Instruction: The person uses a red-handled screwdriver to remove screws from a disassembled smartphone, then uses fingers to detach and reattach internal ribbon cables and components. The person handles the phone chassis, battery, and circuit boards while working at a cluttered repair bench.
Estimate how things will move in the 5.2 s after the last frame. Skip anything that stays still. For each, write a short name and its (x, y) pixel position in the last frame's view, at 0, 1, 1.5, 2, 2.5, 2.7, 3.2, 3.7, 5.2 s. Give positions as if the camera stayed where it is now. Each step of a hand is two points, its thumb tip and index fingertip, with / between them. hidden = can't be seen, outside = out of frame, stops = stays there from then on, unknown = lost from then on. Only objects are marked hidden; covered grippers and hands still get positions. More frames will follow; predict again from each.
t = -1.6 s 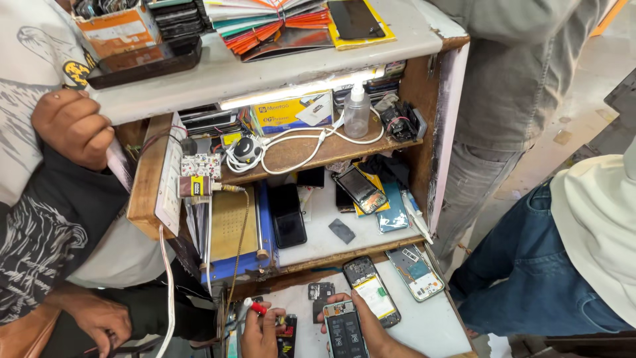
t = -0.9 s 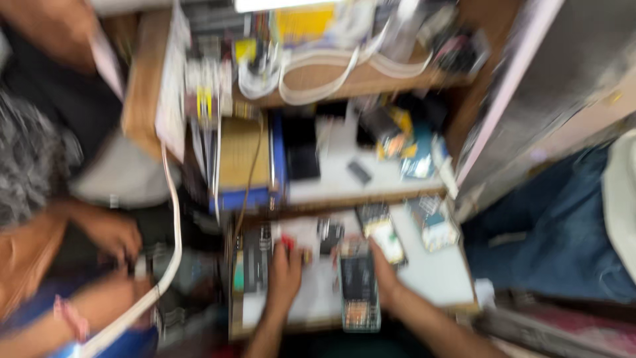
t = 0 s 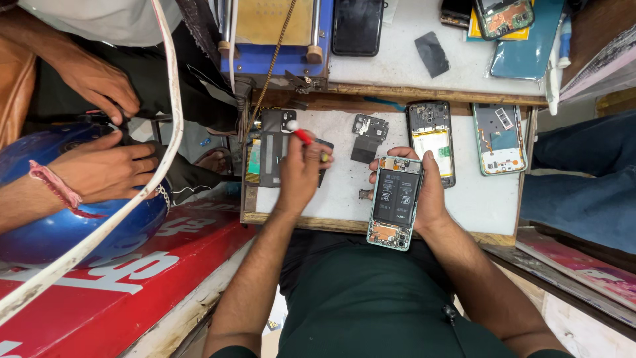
opened mint-green phone chassis with black battery: (396, 203) (395, 216) (391, 216) (398, 208) (392, 233) (388, 238) (382, 239) stops
red-handled screwdriver: (306, 139) (320, 132) stops
left hand: (317, 132)/(318, 128) (350, 173)/(345, 158) (370, 186)/(366, 170) (375, 202)/(370, 185) (315, 165)/(315, 153) (287, 143)/(283, 132) (284, 86)/(271, 72) (311, 148)/(311, 143) (355, 206)/(358, 202)
right hand: (429, 142)/(387, 148) (425, 162)/(384, 168) (422, 168)/(381, 169) (437, 204)/(393, 181) (419, 176)/(381, 180) (415, 183)/(380, 190) (407, 184)/(375, 196) (412, 183)/(377, 194) (411, 193)/(373, 206)

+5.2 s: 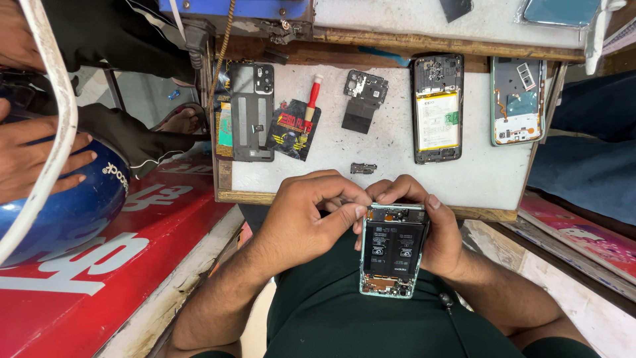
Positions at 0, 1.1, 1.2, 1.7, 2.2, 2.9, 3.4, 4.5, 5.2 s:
opened mint-green phone chassis with black battery: (393, 251) (396, 237) (399, 235) (403, 234) (398, 231) (400, 221) (401, 216) (397, 242) (393, 257)
thin metal pry blade: hidden (355, 197) (356, 200) (363, 195) (366, 194) (372, 193) (380, 188) (354, 191) (372, 205)
left hand: (361, 209)/(364, 204) (346, 203)/(348, 190) (341, 203)/(341, 190) (340, 198)/(355, 185) (374, 193)/(371, 182) (363, 198)/(365, 186) (371, 197)/(374, 184) (344, 197)/(349, 180) (368, 211)/(380, 198)
right hand: (433, 194)/(383, 206) (438, 179)/(393, 187) (442, 172)/(397, 179) (444, 168)/(402, 176) (452, 177)/(406, 183) (468, 183)/(417, 179) (468, 190)/(417, 181) (435, 173)/(391, 184) (424, 185)/(380, 194)

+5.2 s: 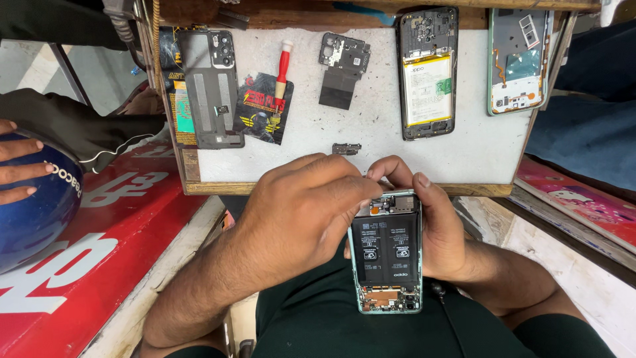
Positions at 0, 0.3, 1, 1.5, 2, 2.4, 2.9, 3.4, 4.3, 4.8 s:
opened mint-green phone chassis with black battery: (388, 252) (384, 253) (380, 249) (383, 239) (382, 242) stops
left hand: (358, 206)/(372, 191) (359, 203)/(370, 194) (348, 193)/(360, 183) (365, 212)/(375, 192) (361, 213)/(370, 202) (363, 221)/(380, 203) (356, 214)/(369, 204) (351, 207)/(356, 198) (332, 222)/(341, 206) (346, 218)/(349, 203)
right hand: (420, 170)/(371, 180) (417, 172)/(367, 185) (412, 170)/(364, 181) (421, 172)/(375, 168) (422, 179)/(377, 177) (425, 179)/(378, 182) (419, 173)/(371, 175) (416, 177)/(363, 178) (381, 211)/(364, 183) (379, 216)/(363, 183)

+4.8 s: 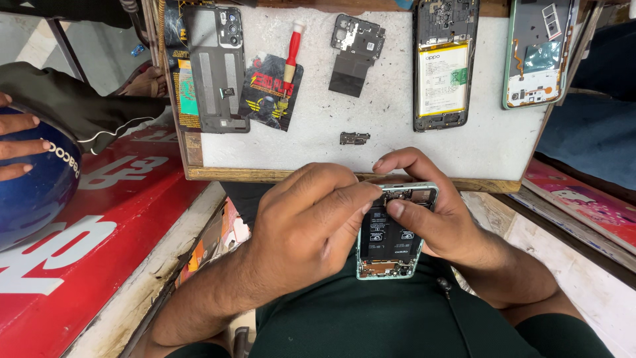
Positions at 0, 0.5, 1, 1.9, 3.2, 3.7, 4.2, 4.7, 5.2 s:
opened mint-green phone chassis with black battery: (393, 232) (388, 235) (387, 235) (389, 235) (396, 228) (402, 204) (403, 202) (404, 199) (400, 206)
thin metal pry blade: hidden hidden hidden hidden hidden (376, 179) (387, 164) (388, 168) (391, 170)
left hand: (364, 205)/(370, 189) (362, 209)/(378, 191) (365, 197)/(374, 186) (374, 214)/(388, 194) (356, 203)/(360, 187) (359, 188)/(361, 175) (378, 178)/(378, 157) (381, 180)/(385, 165) (378, 183)/(384, 168)
right hand: (393, 205)/(379, 171) (381, 212)/(368, 175) (384, 220)/(371, 175) (391, 219)/(372, 168) (400, 195)/(395, 179) (421, 169)/(423, 148) (433, 159)/(428, 137) (433, 168)/(434, 150) (436, 163)/(428, 147)

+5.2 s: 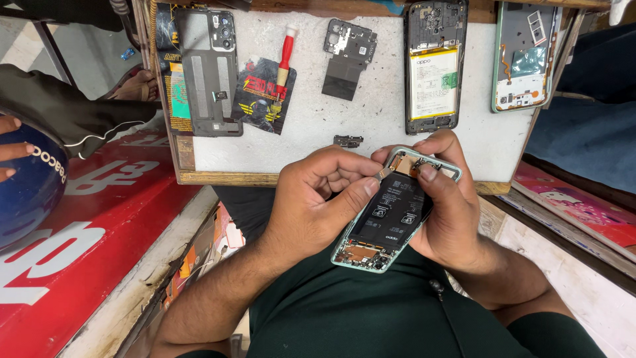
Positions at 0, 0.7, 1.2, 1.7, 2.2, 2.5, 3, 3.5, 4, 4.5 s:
opened mint-green phone chassis with black battery: (394, 210) (391, 223) (392, 230) (392, 236) (390, 242) (389, 243) (390, 247) (394, 233) stops
thin metal pry blade: (384, 174) hidden hidden hidden (364, 194) (365, 194) (366, 200) hidden hidden hidden
left hand: (371, 187)/(377, 172) (359, 185)/(373, 166) (363, 183)/(372, 170) (356, 179)/(367, 179) (354, 187)/(362, 191) (353, 187)/(364, 190) (353, 195)/(365, 193) (359, 199)/(368, 178) (364, 210)/(371, 188) (369, 213)/(376, 191)
right hand: (428, 167)/(419, 150) (409, 181)/(405, 164) (404, 186)/(398, 175) (397, 194)/(388, 180) (393, 200)/(384, 190) (394, 202)/(386, 190) (396, 209)/(388, 195) (404, 198)/(396, 181) stops

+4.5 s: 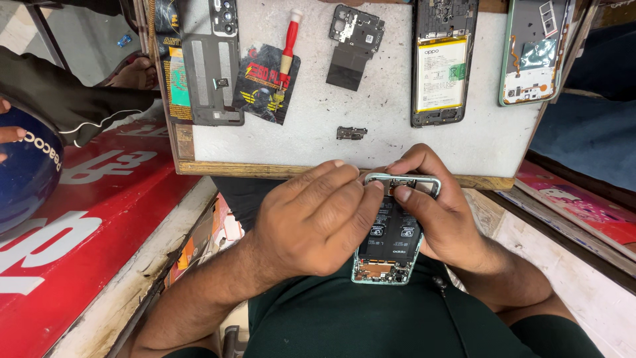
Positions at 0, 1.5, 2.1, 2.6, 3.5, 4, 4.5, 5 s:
opened mint-green phone chassis with black battery: (393, 230) (393, 242) (416, 239) (431, 219) (417, 206) (403, 216) (407, 217) (415, 224)
thin metal pry blade: hidden (371, 203) (359, 203) (347, 204) (302, 142) (285, 118) stops
left hand: (367, 205)/(376, 182) (358, 204)/(367, 201) (361, 254)/(363, 245) (332, 201)/(331, 192) (293, 133)/(296, 115) (382, 176)/(384, 145) (379, 170)/(388, 148) (379, 163)/(386, 145)
right hand: (400, 191)/(394, 175) (401, 216)/(396, 201) (430, 234)/(432, 209) (423, 222)/(456, 213) (442, 161)/(442, 126) (412, 175)/(412, 143) (412, 172)/(407, 140) (419, 157)/(400, 129)

